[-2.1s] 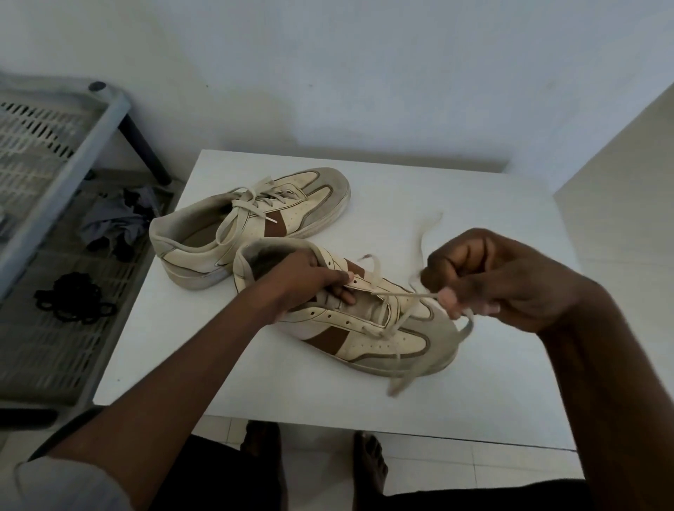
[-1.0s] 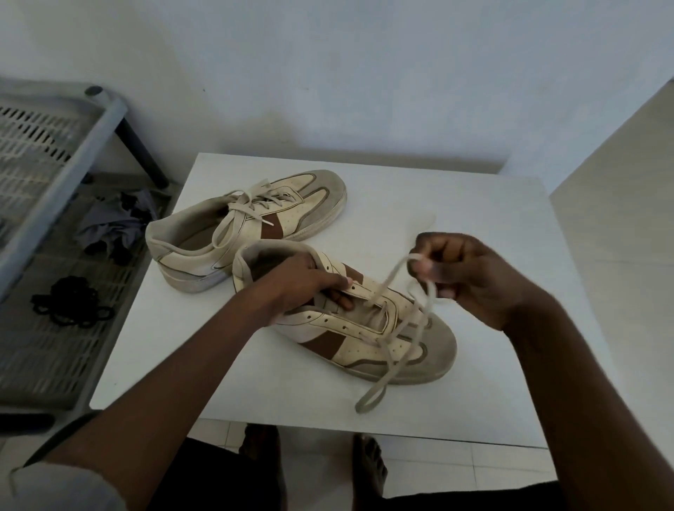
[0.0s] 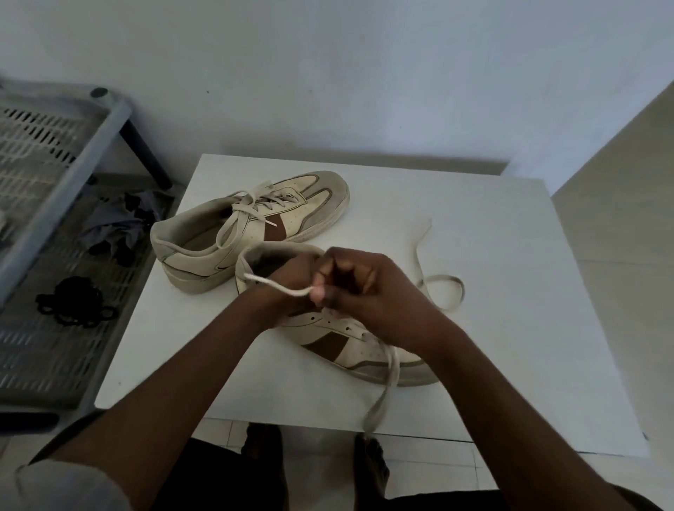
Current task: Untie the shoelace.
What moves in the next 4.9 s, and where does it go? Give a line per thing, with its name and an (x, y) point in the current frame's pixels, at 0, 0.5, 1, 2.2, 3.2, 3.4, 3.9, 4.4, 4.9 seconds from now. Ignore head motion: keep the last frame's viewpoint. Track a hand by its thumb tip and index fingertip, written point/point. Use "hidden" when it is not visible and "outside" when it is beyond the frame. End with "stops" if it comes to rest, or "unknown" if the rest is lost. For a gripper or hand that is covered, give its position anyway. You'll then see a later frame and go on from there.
beige sneaker with brown stripe: (339, 333) (348, 319) (348, 319) (345, 315) stops
beige shoelace: (394, 337) (430, 309) (427, 310) (407, 322) (405, 314) (409, 311) (421, 296) (407, 308) (404, 323)
left hand: (320, 283)/(325, 296) (349, 292)/(360, 284) (352, 272)/(361, 285) (347, 283)/(351, 287) (342, 287)/(345, 289) stops
right hand: (315, 294)/(313, 293) (422, 242)/(422, 244) (381, 307)/(392, 308) (390, 291)/(395, 301) (412, 275)/(408, 284) (413, 273)/(420, 286) (445, 245)/(438, 248) (412, 259)/(409, 262) (388, 284)/(386, 288)

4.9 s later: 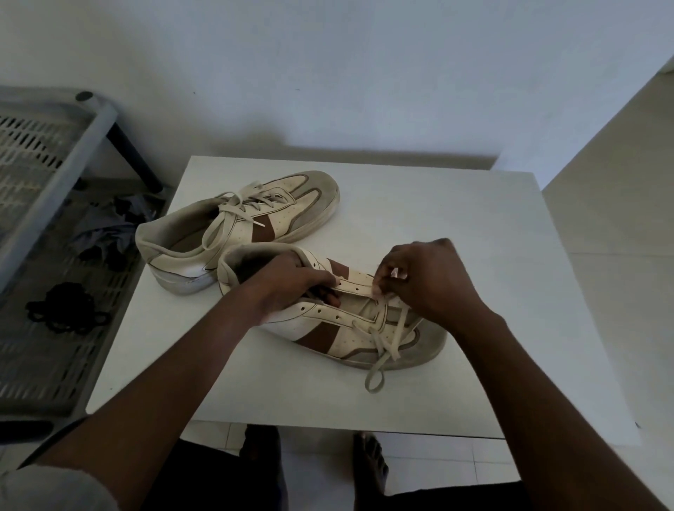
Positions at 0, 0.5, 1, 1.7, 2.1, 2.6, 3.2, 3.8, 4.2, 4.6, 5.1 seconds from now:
beige sneaker with brown stripe: (333, 311) (331, 310) (330, 308) (332, 312) (332, 304) (334, 305) (334, 305) (334, 303) (333, 304) (331, 300) (330, 297)
beige shoelace: (395, 319) (387, 314) (386, 315) (394, 311) (428, 268) (428, 272) (405, 284) (433, 267) (444, 263) (426, 266) (432, 260)
left hand: (334, 282)/(337, 288) (334, 279)/(337, 288) (333, 278)/(336, 286) (335, 279)/(338, 286) (353, 271)/(346, 282) (343, 313)/(340, 290) (344, 311)/(339, 295) stops
right hand: (379, 281)/(377, 286) (371, 291)/(370, 286) (364, 292)/(357, 265) (378, 307)/(380, 303) (368, 320)/(384, 312) (430, 254)/(440, 270) (387, 300)/(383, 292) (437, 216)/(459, 183) (378, 314)/(377, 311) (419, 238)/(438, 201) (423, 231)/(429, 230)

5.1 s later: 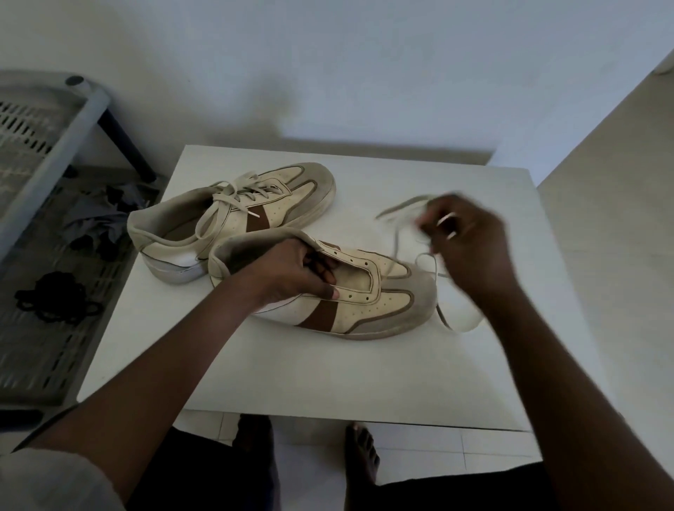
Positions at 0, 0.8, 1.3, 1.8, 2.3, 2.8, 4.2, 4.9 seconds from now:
beige sneaker with brown stripe: (324, 289) (329, 287) (317, 284) (314, 273) (322, 281) (298, 273) (381, 276) (381, 276)
beige sneaker with brown stripe: (231, 218) (231, 218) (231, 218) (231, 218) (231, 218) (238, 220) (262, 283) (264, 285)
beige shoelace: (427, 253) (436, 248) (428, 229) (410, 194) (391, 177) stops
beige shoelace: (238, 194) (238, 194) (238, 194) (238, 194) (238, 194) (238, 194) (254, 265) (276, 254)
left hand: (336, 299)/(337, 272) (339, 270)/(338, 281) (337, 256)/(337, 277) (338, 236)/(349, 257) (314, 211)/(323, 222) (229, 227)/(217, 214) (243, 257)/(240, 279) (256, 266)/(264, 259)
right hand: (418, 223)/(425, 222) (426, 272)/(450, 241) (449, 220)/(441, 224) (424, 226)/(421, 207) (353, 270)/(370, 248) (326, 287)/(347, 232) (270, 252)/(272, 258) (302, 244)/(305, 225)

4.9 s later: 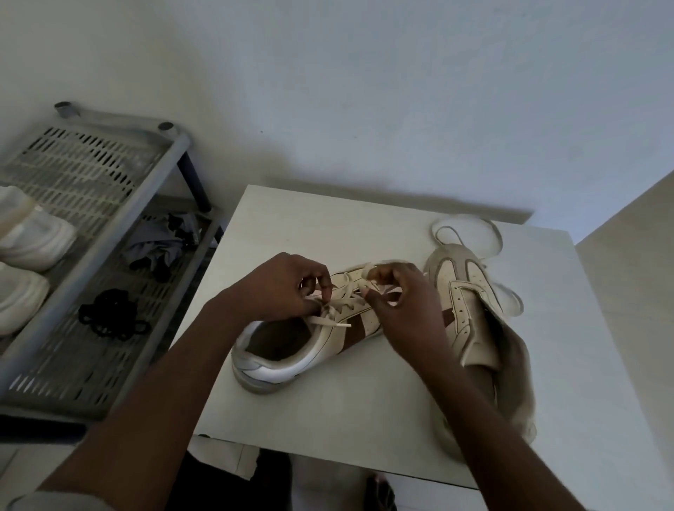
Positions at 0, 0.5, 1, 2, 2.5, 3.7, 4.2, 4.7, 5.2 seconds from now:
beige shoelace: (342, 299) (348, 298) (350, 302) (366, 300) (365, 310) (341, 311) (334, 313) (368, 307) (367, 307)
left hand: (318, 307)/(328, 302) (319, 304)/(338, 294) (330, 301)/(339, 292) (319, 256)/(329, 239) (333, 311)/(338, 307) (312, 330)/(318, 307) stops
right hand: (363, 291)/(367, 274) (414, 277)/(426, 248) (356, 296)/(354, 276) (430, 265)/(427, 251) (473, 284)/(457, 229) (328, 305)/(329, 306) (336, 307)/(329, 295) (404, 272)/(402, 258) (419, 268)/(409, 259)

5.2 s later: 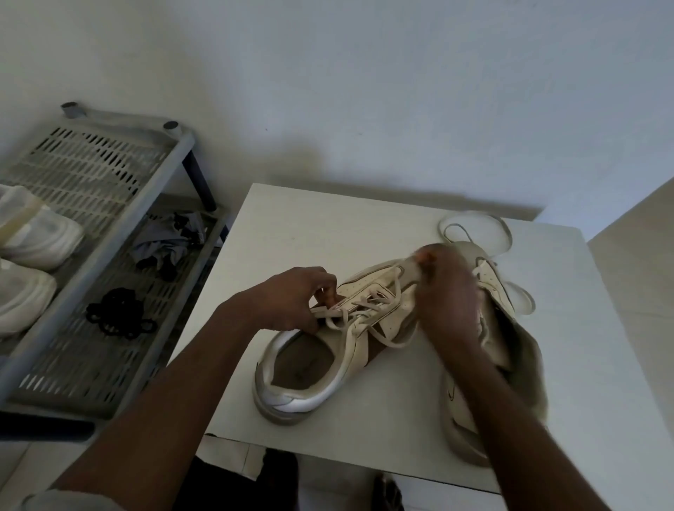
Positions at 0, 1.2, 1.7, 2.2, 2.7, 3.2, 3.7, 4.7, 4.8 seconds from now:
beige sneaker with brown stripe: (339, 335) (332, 339) (341, 343) (337, 343) (336, 343) (336, 341) (339, 336) (360, 339) (358, 341)
beige shoelace: (374, 306) (411, 298) (400, 302) (397, 304) (397, 303) (368, 311) (363, 319) (353, 315) (350, 320)
left hand: (314, 330)/(327, 309) (330, 321)/(334, 305) (330, 323)/(331, 313) (334, 316)/(330, 308) (328, 322)/(328, 308) (330, 327)/(328, 310) (325, 336)/(307, 321) (325, 318)/(333, 311) (323, 315)/(335, 314)
right hand: (426, 266)/(416, 257) (340, 315)/(347, 317) (366, 312)/(364, 318) (354, 314)/(343, 300) (347, 325)/(331, 319) (356, 295)/(345, 298) (353, 299)/(335, 297) (376, 282)/(375, 275) (352, 308)/(347, 279)

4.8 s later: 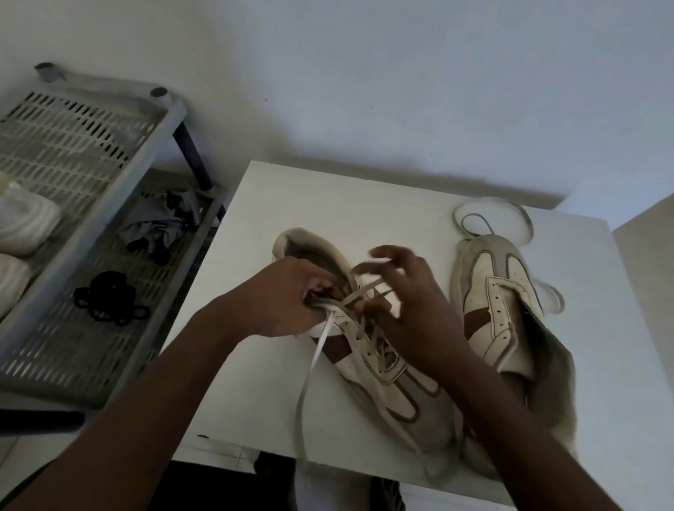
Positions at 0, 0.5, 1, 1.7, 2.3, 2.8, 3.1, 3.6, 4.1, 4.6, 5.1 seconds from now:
beige sneaker with brown stripe: (364, 341) (367, 339) (364, 342) (367, 345) (362, 350) (362, 345) (350, 337) (335, 326) (344, 329) (353, 331) (353, 332)
beige shoelace: (356, 318) (378, 305) (366, 331) (366, 336) (365, 342) (362, 334) (354, 326) (353, 328) (356, 315) (379, 332) (378, 331)
left hand: (326, 312)/(339, 311) (330, 301)/(331, 307) (331, 303)/(335, 308) (338, 308)/(340, 307) (353, 286)/(348, 294) (353, 276)/(334, 301) (341, 297)/(323, 302) (333, 279)/(344, 283) (337, 296)/(352, 289) (346, 306)/(362, 294) (345, 309)/(359, 293)
right hand: (358, 304)/(354, 272) (442, 246)/(436, 240) (364, 293)/(362, 290) (375, 289)/(370, 281) (351, 320)/(371, 338) (370, 316)/(376, 337) (352, 312)/(361, 324) (356, 340)/(367, 340) (339, 300)/(358, 311) (396, 347)/(404, 351) (391, 342)/(392, 346)

